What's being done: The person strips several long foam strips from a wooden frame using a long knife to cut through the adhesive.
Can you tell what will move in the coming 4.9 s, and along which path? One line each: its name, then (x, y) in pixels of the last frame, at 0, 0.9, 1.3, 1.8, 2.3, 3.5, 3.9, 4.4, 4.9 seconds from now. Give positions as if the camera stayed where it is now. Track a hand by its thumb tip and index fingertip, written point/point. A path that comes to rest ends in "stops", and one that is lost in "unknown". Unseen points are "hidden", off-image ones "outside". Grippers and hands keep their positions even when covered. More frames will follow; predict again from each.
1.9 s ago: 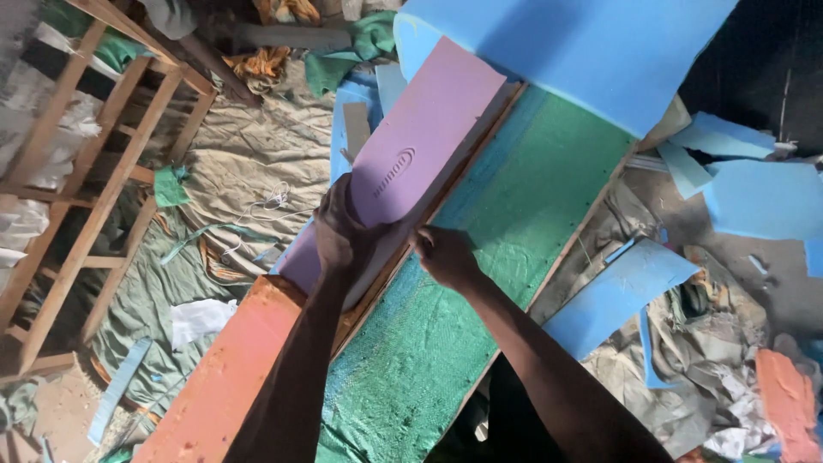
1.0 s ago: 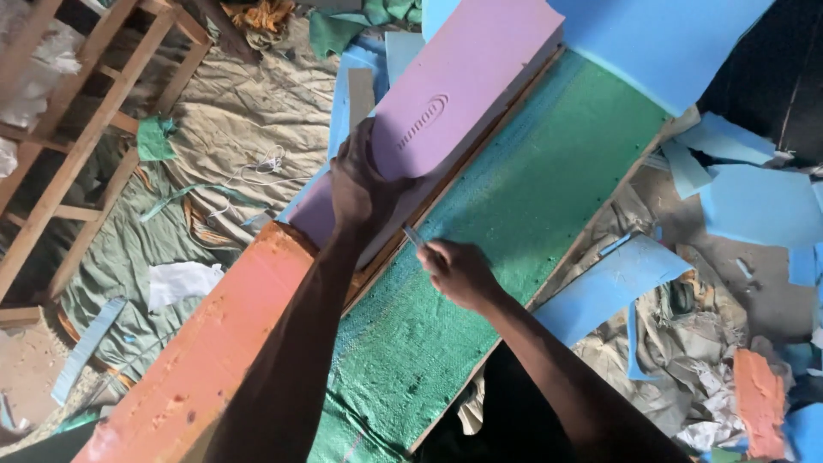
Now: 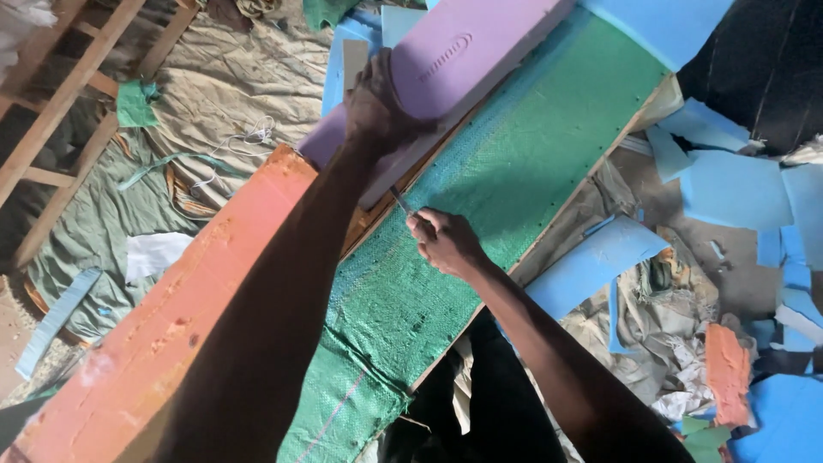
long knife: (401, 203) (401, 207) (396, 206) (388, 222) (385, 231) outside outside outside (362, 194)
purple foam strip: (444, 62) (448, 67) (446, 64) (441, 58) (386, 36) (633, 340) stops
left hand: (440, 133)/(387, 51) (404, 163)/(348, 116) (400, 164)/(345, 116) (395, 157)/(343, 111) (383, 126)/(325, 88) (437, 88)/(385, 81) (444, 79)/(394, 80) (441, 86)/(393, 81) (372, 229)/(298, 157)
right hand: (411, 221)/(413, 237) (413, 228)/(417, 246) (401, 213)/(408, 234) (399, 242)/(407, 255) (402, 252)/(408, 271) (488, 45)/(504, 44) (444, 20)/(450, 19) (451, 1)/(452, 2) (402, 215)/(401, 226)

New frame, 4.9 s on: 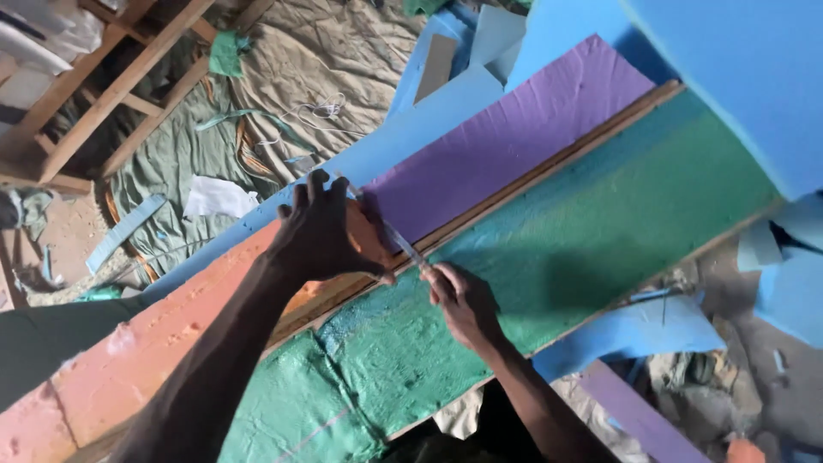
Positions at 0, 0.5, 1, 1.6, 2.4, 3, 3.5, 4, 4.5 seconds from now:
long knife: (396, 238) (384, 235) (388, 244) (388, 291) (361, 311) (348, 284) (335, 303) (318, 327) (309, 334)
long orange foam strip: (135, 354) (128, 365) (137, 363) (129, 377) (95, 401) (100, 392) (95, 395) (74, 413) (64, 414)
left hand: (392, 286)/(344, 188) (374, 234)/(360, 221) (365, 232)/(356, 222) (357, 223)/(354, 226) (359, 229)/(353, 223) (334, 269)/(285, 225) (327, 267)/(279, 235) (328, 273)/(273, 233) (321, 277)/(269, 237)
right hand: (428, 272)/(426, 278) (399, 246)/(400, 240) (401, 261)/(401, 260) (406, 318)/(403, 328) (376, 342)/(376, 341) (349, 290)/(354, 307) (333, 316)/(345, 333) (327, 356)/(338, 368) (319, 361)/(327, 374)

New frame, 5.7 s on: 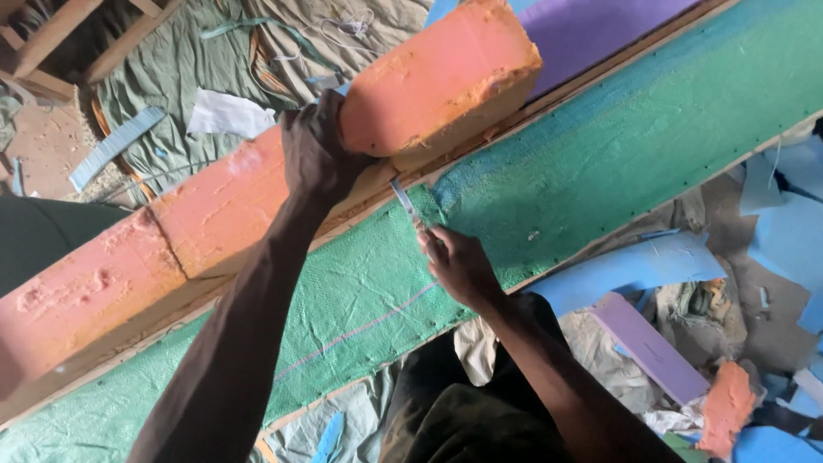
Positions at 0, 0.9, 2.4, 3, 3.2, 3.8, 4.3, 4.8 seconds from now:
long knife: (403, 199) (384, 214) (335, 228) (330, 228) (321, 245) (312, 257) (298, 260) (289, 269)
long orange foam strip: (225, 212) (230, 220) (196, 229) (193, 232) (189, 235) (194, 234) (199, 226) (189, 226)
left hand: (390, 152)/(348, 118) (392, 158)/(343, 110) (336, 225)/(259, 118) (303, 214)/(268, 158) (303, 213)/(267, 161) (294, 210)/(268, 159) (312, 214)/(272, 154) (314, 233)/(255, 138)
right hand: (423, 254)/(420, 235) (405, 245)/(409, 266) (337, 238)/(350, 258) (328, 247)/(346, 265) (329, 277)/(344, 299) (325, 291)/(339, 309) (307, 287)/(319, 307) (298, 297)/(309, 320)

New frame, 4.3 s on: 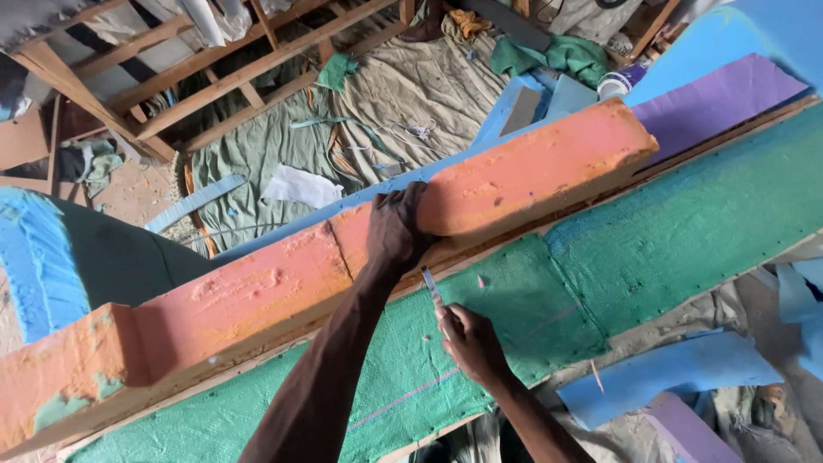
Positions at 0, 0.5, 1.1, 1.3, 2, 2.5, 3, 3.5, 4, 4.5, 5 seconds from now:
long knife: (431, 286) (423, 292) (418, 294) (417, 287) (392, 312) (380, 309) (367, 323) (373, 297) (361, 306) (336, 338) (321, 348)
long orange foam strip: (350, 247) (342, 245) (323, 265) (321, 264) (317, 271) (318, 269) (317, 268) (354, 254) (353, 251) (355, 256) (358, 250)
left hand: (448, 245)/(425, 192) (446, 262)/(414, 178) (410, 262)/(389, 215) (407, 260)/(391, 216) (409, 257)/(389, 213) (409, 254)/(386, 211) (409, 267)/(382, 206) (357, 282)/(335, 226) (350, 278)/(332, 230) (354, 279)/(335, 229) (358, 289)/(333, 223)
right hand: (439, 310)/(443, 333) (431, 319)/(434, 345) (422, 317)/(424, 341) (418, 306)/(422, 332) (400, 330)/(407, 358) (386, 331)/(393, 358) (374, 342)/(378, 369) (364, 302)/(375, 322) (351, 318)/(361, 345) (342, 357)/(355, 390) (326, 384)/(333, 413)

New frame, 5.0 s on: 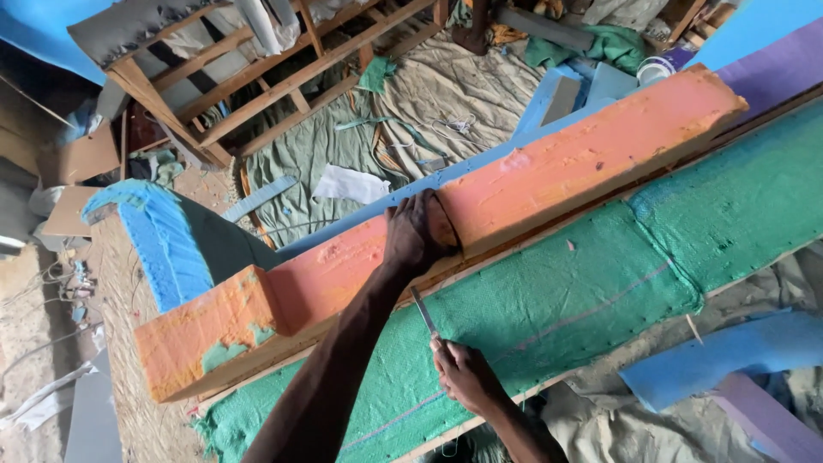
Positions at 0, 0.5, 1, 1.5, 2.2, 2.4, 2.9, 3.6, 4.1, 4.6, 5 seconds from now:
long knife: (423, 313) (411, 287) (400, 307) (390, 330) (375, 322) (367, 315) (360, 311) (336, 353) (327, 368) (321, 346) (311, 355)
left hand: (458, 255)/(432, 195) (399, 279)/(379, 229) (397, 277)/(378, 234) (395, 279)/(378, 230) (380, 309)/(344, 222) (345, 318)/(323, 243) (340, 308)/(326, 259) (344, 307)/(327, 250) (349, 320)/(325, 245) (299, 335)/(285, 276) (297, 328)/(286, 279)
right hand: (432, 344)/(439, 371) (413, 303)/(414, 323) (404, 331)/(410, 354) (402, 365)/(403, 379) (380, 341)/(385, 358) (376, 331)/(370, 328) (354, 321)/(363, 337) (341, 378)/(351, 401) (338, 406)/(343, 431) (315, 357)/(323, 371) (309, 354)/(316, 377)

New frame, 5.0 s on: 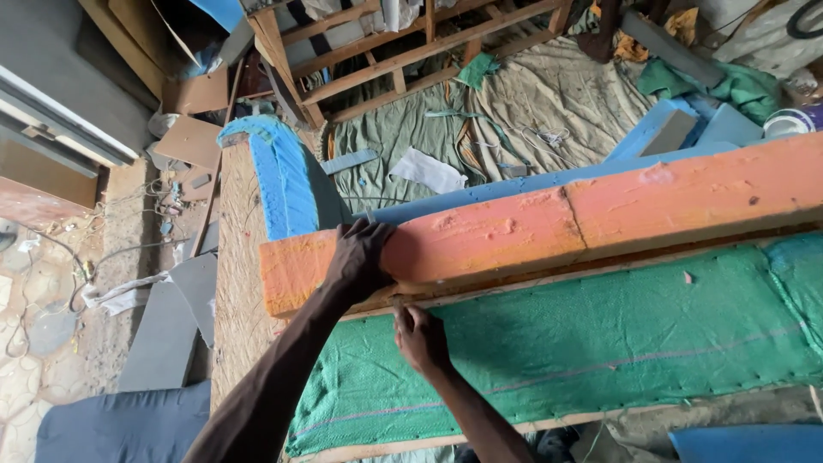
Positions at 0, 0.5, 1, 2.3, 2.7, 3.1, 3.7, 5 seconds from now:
long knife: (397, 307) (384, 305) (375, 307) (362, 307) (352, 317) (342, 322) (330, 341) (570, 396)
long orange foam strip: (572, 221) (572, 223) (580, 216) (563, 220) (564, 220) (561, 217) (564, 214) (578, 267)
left hand: (393, 279)/(395, 231) (391, 281)/(393, 230) (394, 277)/(395, 237) (356, 288)/(345, 236) (351, 285)/(347, 232) (348, 279)/(347, 229) (346, 274)/(347, 223) (388, 378)/(348, 265)
right hand: (397, 305)/(397, 328) (385, 306)/(389, 328) (368, 327)/(375, 336) (363, 336)/(364, 332) (354, 339)/(351, 331) (344, 336)/(349, 354) (338, 368)/(344, 384) outside

